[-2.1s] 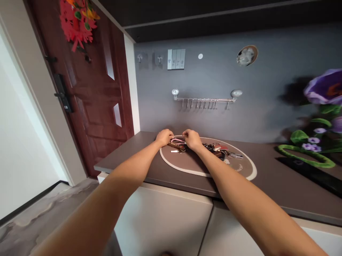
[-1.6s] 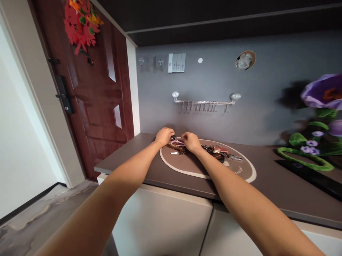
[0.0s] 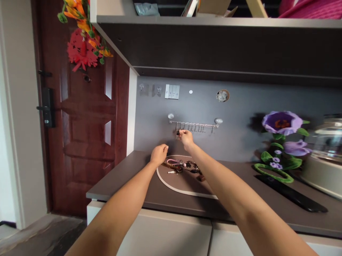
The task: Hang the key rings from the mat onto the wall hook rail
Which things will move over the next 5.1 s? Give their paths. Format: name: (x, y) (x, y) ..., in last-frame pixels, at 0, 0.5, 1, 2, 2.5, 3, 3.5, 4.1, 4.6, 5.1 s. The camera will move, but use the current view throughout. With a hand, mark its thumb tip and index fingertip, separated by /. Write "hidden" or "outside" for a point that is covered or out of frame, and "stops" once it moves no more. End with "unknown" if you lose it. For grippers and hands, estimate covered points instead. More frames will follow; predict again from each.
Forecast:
key ring with pink loop strap: (173, 161) (173, 161) (173, 161) (173, 161) (179, 162) (177, 155) (176, 151) (176, 151) (176, 151) (179, 154)
left hand: (168, 147)/(168, 151) (167, 146)/(167, 150) (168, 147)/(169, 150) (176, 162)/(177, 164) (176, 158)/(175, 160) (175, 150)/(173, 152) (173, 146)/(175, 147) (173, 146)/(174, 148) (170, 149)/(172, 151) (176, 147)/(174, 161)
right hand: (180, 130)/(180, 132) (179, 128)/(177, 129) (179, 133)/(178, 132) (184, 158)/(181, 156) (186, 158)/(181, 156) (184, 156)/(181, 154) (181, 151)/(180, 150) (182, 151)/(180, 150) (184, 148)/(182, 150) (187, 145)/(185, 148)

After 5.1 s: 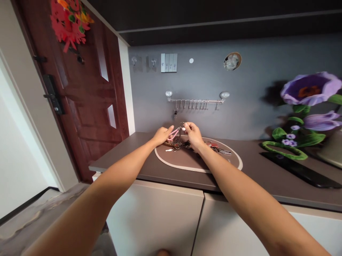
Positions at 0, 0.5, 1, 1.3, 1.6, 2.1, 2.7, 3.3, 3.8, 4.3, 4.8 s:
key ring with pink loop strap: (177, 132) (181, 132) (180, 124) (177, 117) (177, 115) (177, 118) stops
key ring with brown strap: (170, 145) (170, 145) (170, 145) (170, 145) (170, 145) (170, 145) (170, 145) (170, 145) (170, 145) (176, 143) (175, 139)
left hand: (174, 126)/(173, 139) (174, 128)/(175, 131) (169, 126)/(171, 130) (168, 125)/(170, 130) (168, 125)/(169, 129) (168, 125)/(169, 130) (169, 128)/(171, 129) (175, 143)/(176, 142) (174, 146)/(177, 145) (175, 141)/(176, 143) (172, 131)/(173, 134)
right hand: (185, 123)/(184, 126) (186, 123)/(187, 125) (185, 114)/(185, 117) (183, 107)/(183, 110) (184, 106)/(182, 107) (183, 110)/(182, 111) (183, 116)/(183, 114) (183, 136)/(180, 135) (182, 140)/(179, 139) (182, 140)/(179, 139) (182, 137)/(179, 136)

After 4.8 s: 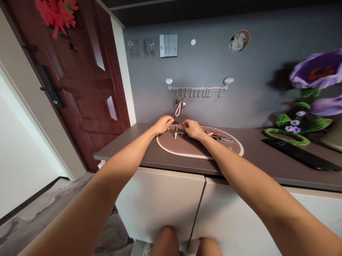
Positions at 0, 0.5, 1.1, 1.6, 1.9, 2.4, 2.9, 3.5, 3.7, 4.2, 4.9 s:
key ring with brown strap: (176, 129) (175, 122) (175, 121) (178, 121) (177, 125) (179, 125) (182, 118) (184, 104) (184, 104) (185, 107) (184, 109)
right hand: (184, 127)/(181, 125) (178, 121)/(177, 121) (179, 122)/(178, 123) (185, 117)/(183, 119) (186, 115)/(185, 117) (187, 112)/(187, 116) (190, 104)/(189, 108) (190, 94)/(188, 95) (190, 96)/(188, 96) (190, 99)/(189, 101) (188, 116)/(187, 114)

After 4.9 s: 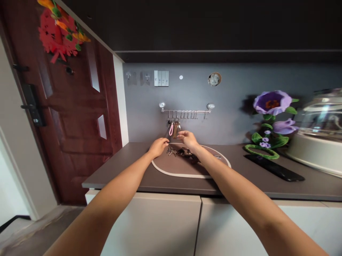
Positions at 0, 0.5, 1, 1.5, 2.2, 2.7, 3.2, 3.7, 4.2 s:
small ring of metal keys: hidden (173, 149) (173, 149) (172, 149) (171, 144) (172, 144) (176, 140) (182, 126) (181, 123)
right hand: (179, 136)/(178, 133) (177, 147)/(175, 147) (176, 148)/(174, 149) (175, 148)/(173, 149) (173, 142)/(171, 143) (173, 141)/(173, 143) (178, 136)/(178, 137) (184, 122)/(184, 124) (184, 117)/(183, 117)

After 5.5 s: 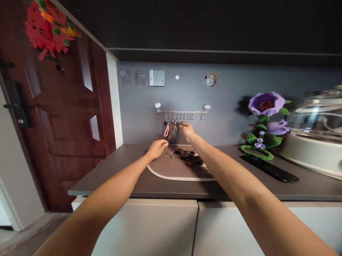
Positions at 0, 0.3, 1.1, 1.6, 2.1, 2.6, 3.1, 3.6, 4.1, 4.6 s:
bunch of silver keys: (168, 154) (168, 154) (168, 154) (169, 154) (169, 152) (169, 147) (169, 146) (170, 143) (174, 143) (178, 141)
left hand: (167, 144)/(169, 146) (168, 146)/(170, 145) (169, 156)/(167, 153) (166, 154)/(164, 155) (165, 147)/(165, 148) (166, 139)/(164, 139) (166, 137)/(163, 138) (166, 138)/(163, 138) (172, 145)/(169, 145) (173, 146)/(174, 147)
right hand: (180, 127)/(180, 123) (180, 130)/(180, 127) (175, 149)/(172, 148) (174, 151)/(171, 151) (174, 148)/(171, 148) (172, 144)/(170, 143) (169, 146)/(171, 146) (172, 141)/(173, 142) (174, 137)/(176, 140) (179, 134)/(180, 137)

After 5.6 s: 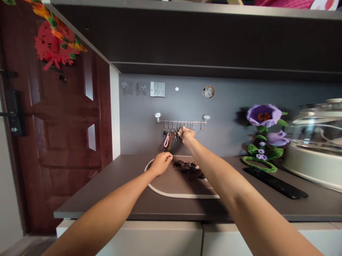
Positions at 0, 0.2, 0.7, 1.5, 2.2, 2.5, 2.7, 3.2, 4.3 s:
key ring with dark keys: (177, 165) (177, 165) (177, 165) (177, 165) (177, 165) (177, 163) (177, 163) (179, 154) (182, 152)
left hand: (171, 157)/(173, 159) (170, 157)/(173, 159) (170, 161)/(171, 158) (178, 160)/(180, 157) (175, 163)/(178, 164) (175, 161)/(178, 162) (176, 157)/(179, 159) (180, 151)/(181, 150) (180, 152)/(181, 152)
right hand: (182, 124)/(184, 129) (182, 126)/(183, 130) (180, 135)/(183, 134) (185, 155)/(184, 154) (183, 158)/(180, 158) (182, 159)/(180, 158) (182, 159)/(180, 158) (182, 156)/(181, 155) (185, 148)/(186, 150)

